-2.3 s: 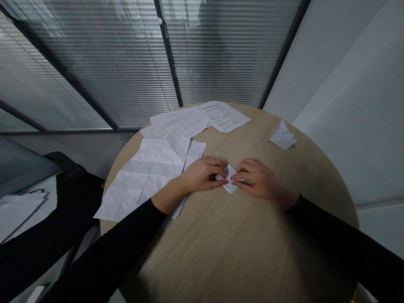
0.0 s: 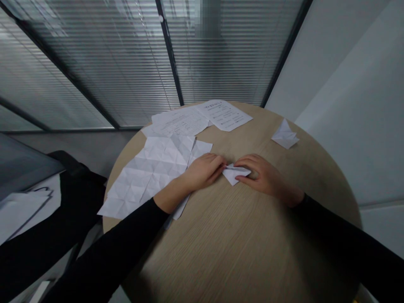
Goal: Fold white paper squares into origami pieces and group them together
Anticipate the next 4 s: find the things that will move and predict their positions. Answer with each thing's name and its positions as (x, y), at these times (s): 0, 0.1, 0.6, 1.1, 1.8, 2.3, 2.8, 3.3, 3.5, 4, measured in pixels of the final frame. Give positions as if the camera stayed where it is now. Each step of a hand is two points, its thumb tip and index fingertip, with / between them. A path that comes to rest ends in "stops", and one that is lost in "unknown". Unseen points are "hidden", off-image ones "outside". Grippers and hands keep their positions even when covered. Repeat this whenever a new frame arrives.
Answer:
left hand: (225, 167)/(225, 169) (226, 167)/(225, 167) (226, 177)/(229, 177) (229, 173)/(230, 167) (228, 175)/(229, 177) (229, 174)/(228, 174) (230, 177)/(226, 170) (227, 169)/(223, 169) stops
right hand: (235, 177)/(232, 169) (235, 175)/(234, 170) (239, 179)/(236, 177) (237, 172)/(239, 176) (239, 192)/(230, 169) (243, 178)/(232, 169) (240, 170)/(233, 169) stops

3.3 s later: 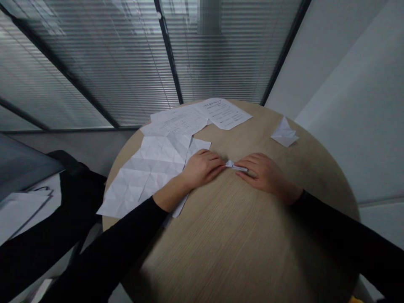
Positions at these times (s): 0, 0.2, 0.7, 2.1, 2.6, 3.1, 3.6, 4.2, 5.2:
white origami paper boat: (232, 166) (231, 165) (231, 165) (226, 164) (224, 164) (227, 167) (225, 159) (226, 166) (224, 169)
left hand: (226, 167)/(222, 168) (226, 167)/(223, 168) (226, 167)/(223, 165) (227, 166)/(224, 162) (227, 167)/(222, 162) (223, 170)/(224, 161) (219, 165)/(223, 157) (226, 168)/(224, 164) (226, 167)/(224, 168)
right hand: (237, 172)/(234, 168) (239, 169)/(234, 168) (238, 171)/(232, 169) (228, 167)/(224, 161) (228, 167)/(223, 163) (232, 164)/(229, 162) (237, 161)/(235, 161) (229, 164)/(233, 161) (228, 168)/(226, 170)

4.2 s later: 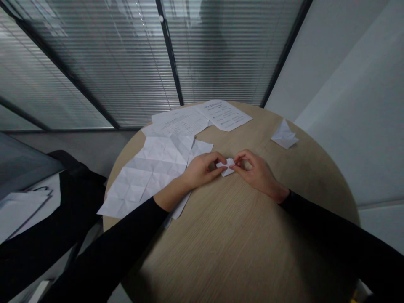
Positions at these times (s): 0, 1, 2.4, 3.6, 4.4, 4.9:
white origami paper boat: (227, 167) (225, 170) (235, 157) (231, 166) (231, 171) (233, 170)
left hand: (226, 168)/(225, 165) (227, 168)/(225, 169) (216, 154)/(216, 157) (227, 167)/(224, 163) (229, 173)/(229, 171) (228, 171)/(226, 170)
right hand: (230, 165)/(234, 162) (228, 169)/(227, 171) (252, 156)/(252, 158) (238, 171)/(237, 166) (234, 173)/(233, 176) (234, 173)/(233, 174)

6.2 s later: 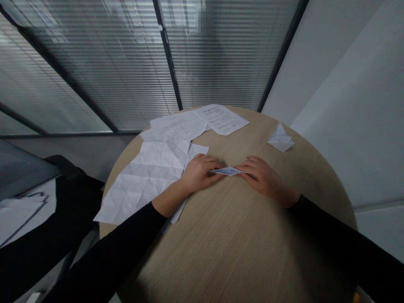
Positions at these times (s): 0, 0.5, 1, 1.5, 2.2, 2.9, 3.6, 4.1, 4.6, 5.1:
white origami paper boat: (228, 171) (269, 151) (272, 151) stops
creased white paper square: (191, 160) (191, 160) (191, 160) (191, 160) (191, 160) (189, 180) (222, 181) (223, 181) (227, 179) (230, 180)
creased white paper square: (162, 166) (162, 166) (162, 166) (157, 167) (160, 166) (164, 171) (178, 177) (182, 179) (182, 188) (177, 184)
left hand: (225, 175)/(222, 172) (223, 170)/(220, 172) (221, 169)/(219, 170) (207, 158)/(205, 150) (186, 164)/(181, 154) (204, 153)/(201, 158) (227, 175)/(231, 170) (222, 178)/(221, 164) (205, 157)/(200, 156) (200, 167)/(204, 160)
right hand: (238, 174)/(231, 173) (275, 158)/(277, 153) (260, 173)/(254, 169) (233, 179)/(222, 165) stops

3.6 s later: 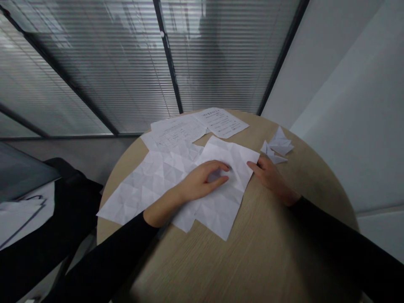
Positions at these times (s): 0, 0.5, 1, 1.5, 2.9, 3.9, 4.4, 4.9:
creased white paper square: (222, 185) (223, 185) (227, 183) (231, 184) (233, 184) (231, 177) (231, 178) (232, 173)
creased white paper square: (178, 181) (182, 183) (181, 191) (176, 188) stops
left hand: (227, 179)/(231, 173) (222, 181)/(221, 167) (205, 161)/(200, 160) (201, 170)/(204, 163) (215, 191)/(215, 179) (207, 182)/(214, 177) (209, 174)/(213, 171) (205, 164)/(201, 168)

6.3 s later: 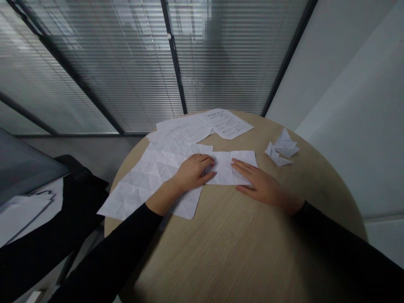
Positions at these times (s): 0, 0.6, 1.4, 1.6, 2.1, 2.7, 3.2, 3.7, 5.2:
left hand: (216, 174)/(216, 168) (216, 175)/(219, 167) (219, 185)/(219, 167) (219, 187)/(220, 166) (219, 181)/(217, 175) (214, 171)/(216, 170) (223, 188)/(224, 178) (218, 179)/(218, 181) (220, 175)/(220, 170)
right hand: (238, 185)/(230, 164) (239, 182)/(238, 158) (246, 174)/(242, 156) (244, 175)/(242, 156) (238, 180)/(238, 158) (249, 172)/(244, 173) (240, 185)/(233, 184) (243, 186)/(235, 184) (245, 175)/(246, 150)

